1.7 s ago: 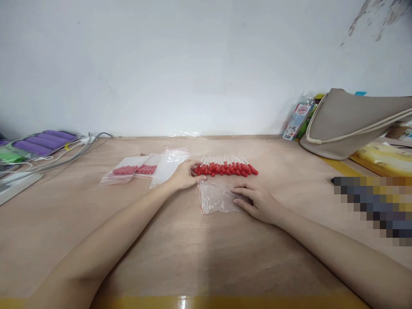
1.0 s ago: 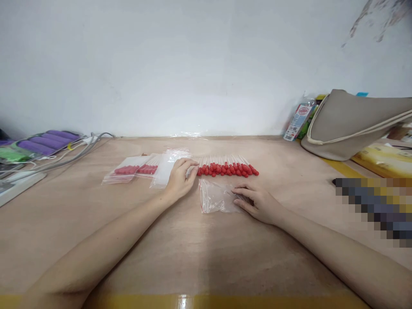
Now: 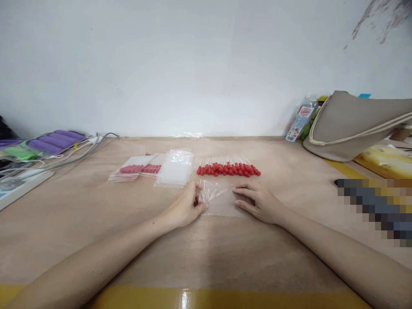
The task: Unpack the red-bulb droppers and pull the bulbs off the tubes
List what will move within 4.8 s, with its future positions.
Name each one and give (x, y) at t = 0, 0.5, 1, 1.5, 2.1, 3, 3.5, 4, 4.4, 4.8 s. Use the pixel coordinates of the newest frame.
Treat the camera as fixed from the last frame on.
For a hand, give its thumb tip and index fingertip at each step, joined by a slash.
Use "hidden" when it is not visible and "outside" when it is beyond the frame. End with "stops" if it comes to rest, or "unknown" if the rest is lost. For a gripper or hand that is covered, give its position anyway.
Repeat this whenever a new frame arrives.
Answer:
empty clear zip bag: (219, 198) (168, 177) stops
clear zip bag: (132, 167) (132, 167) hidden hidden (193, 169) (229, 201) (232, 203) (230, 202) (232, 203) (233, 205)
left hand: (208, 206)/(204, 192) (164, 161)/(168, 158) unknown
right hand: (238, 203)/(232, 192) (239, 200)/(233, 191) (239, 201)/(232, 192) (239, 200)/(233, 192) (243, 194)/(237, 183) (237, 204)/(232, 194) (224, 196)/(214, 197) (216, 196)/(214, 197) (219, 194)/(218, 198) (219, 195)/(219, 201)

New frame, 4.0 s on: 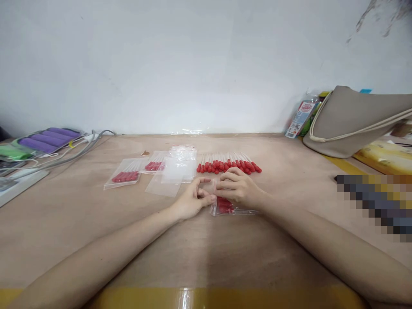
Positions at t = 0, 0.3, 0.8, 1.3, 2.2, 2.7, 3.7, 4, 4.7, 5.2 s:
bunch of red-bulb droppers: hidden hidden hidden hidden (223, 202) (221, 201) (197, 160) (199, 165) stops
left hand: (217, 197)/(211, 182) (212, 197)/(219, 189) (213, 198)/(210, 205) (208, 198)/(212, 203) (221, 209)/(227, 194) (221, 206)/(227, 199) (202, 163)/(201, 162) (203, 167)/(199, 163) (197, 165)/(194, 165) (207, 195)/(209, 195)
right hand: (217, 194)/(215, 195) (220, 192)/(219, 196) (220, 193)/(220, 199) (226, 184)/(225, 188) (239, 207)/(237, 196) stops

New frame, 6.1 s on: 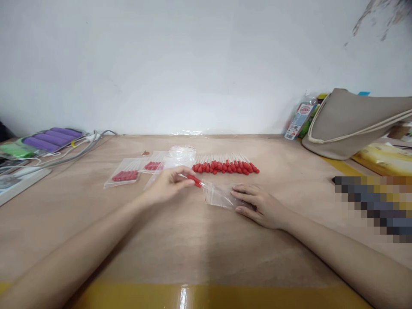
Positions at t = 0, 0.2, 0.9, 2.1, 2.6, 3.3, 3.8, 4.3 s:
clear zip bag: (223, 197) (223, 197) (222, 197) (179, 188) (167, 174) stops
clear zip bag: (154, 163) (154, 163) (154, 163) hidden (152, 162) (163, 136) (227, 206) (227, 199)
bunch of red-bulb droppers: (196, 181) (164, 149) (195, 165) (195, 165) (195, 165) (195, 165) hidden hidden
left hand: (194, 182)/(194, 177) (168, 151)/(166, 146) (196, 170)/(198, 162) (172, 168)/(176, 160) (157, 154)/(152, 152) (160, 138)/(156, 136) (225, 187)/(224, 185) (215, 200)/(205, 184)

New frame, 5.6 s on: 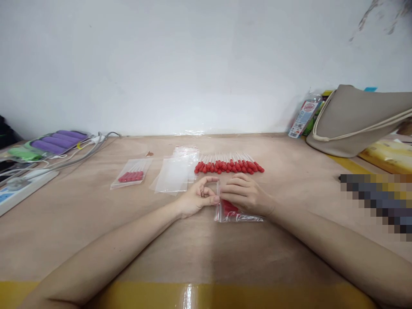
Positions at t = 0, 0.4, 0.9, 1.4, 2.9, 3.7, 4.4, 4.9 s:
clear zip bag: (237, 204) (238, 207) (240, 203) (243, 213) (233, 196) (235, 194) (233, 195) (229, 195)
bunch of red-bulb droppers: hidden hidden hidden hidden (224, 199) (220, 198) (216, 198) (209, 188)
left hand: (222, 200)/(219, 181) (223, 202)/(220, 183) (217, 199)/(223, 193) (220, 199)/(216, 211) (221, 206)/(223, 195) (222, 205)/(223, 200) (216, 206)/(221, 197) (210, 193)/(211, 187)
right hand: (226, 199)/(221, 200) (227, 201)/(224, 202) (229, 190)/(225, 195) (224, 196)/(226, 199) (243, 205)/(239, 195) stops

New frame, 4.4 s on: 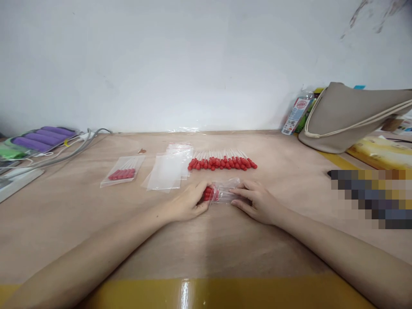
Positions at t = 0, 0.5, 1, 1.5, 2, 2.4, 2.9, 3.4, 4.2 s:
bunch of red-bulb droppers: (209, 195) (201, 185) (182, 140) (204, 157) (200, 159) (200, 159) (200, 159) (200, 159) hidden
bunch of red-bulb droppers: (212, 189) (211, 189) (212, 187) (212, 187) (212, 187) (212, 187) (210, 192) (167, 150) (216, 157)
left hand: (209, 202)/(213, 194) (203, 190)/(203, 184) (184, 143)/(186, 140) (201, 157)/(207, 155) (200, 177)/(201, 179) (209, 192)/(214, 182) (211, 196)/(207, 193) (170, 152)/(167, 145) (220, 158)/(222, 154)

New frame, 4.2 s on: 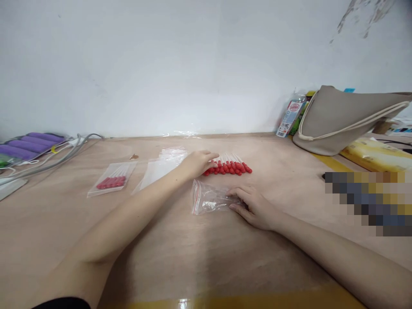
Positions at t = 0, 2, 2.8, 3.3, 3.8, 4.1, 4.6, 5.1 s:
clear zip bag: (214, 197) (157, 181) (157, 181) (157, 181) (154, 182) (143, 183) stops
clear zip bag of red-bulb droppers: (113, 179) (109, 181) (217, 213) (215, 210) (215, 211) (214, 210) (214, 206) (213, 202)
left hand: (214, 163)/(216, 159) (120, 178)/(100, 178) (220, 196)/(212, 189) (195, 172)/(198, 164) (175, 181)/(174, 171) (166, 178)/(167, 170) (198, 204)/(192, 190) (200, 203)/(191, 185)
right hand: (233, 206)/(227, 198) (232, 209)/(222, 197) (232, 210)/(224, 197) (232, 209)/(224, 197) (231, 210)/(221, 196) (231, 209)/(220, 196) (227, 207)/(220, 196) (218, 202)/(211, 196)

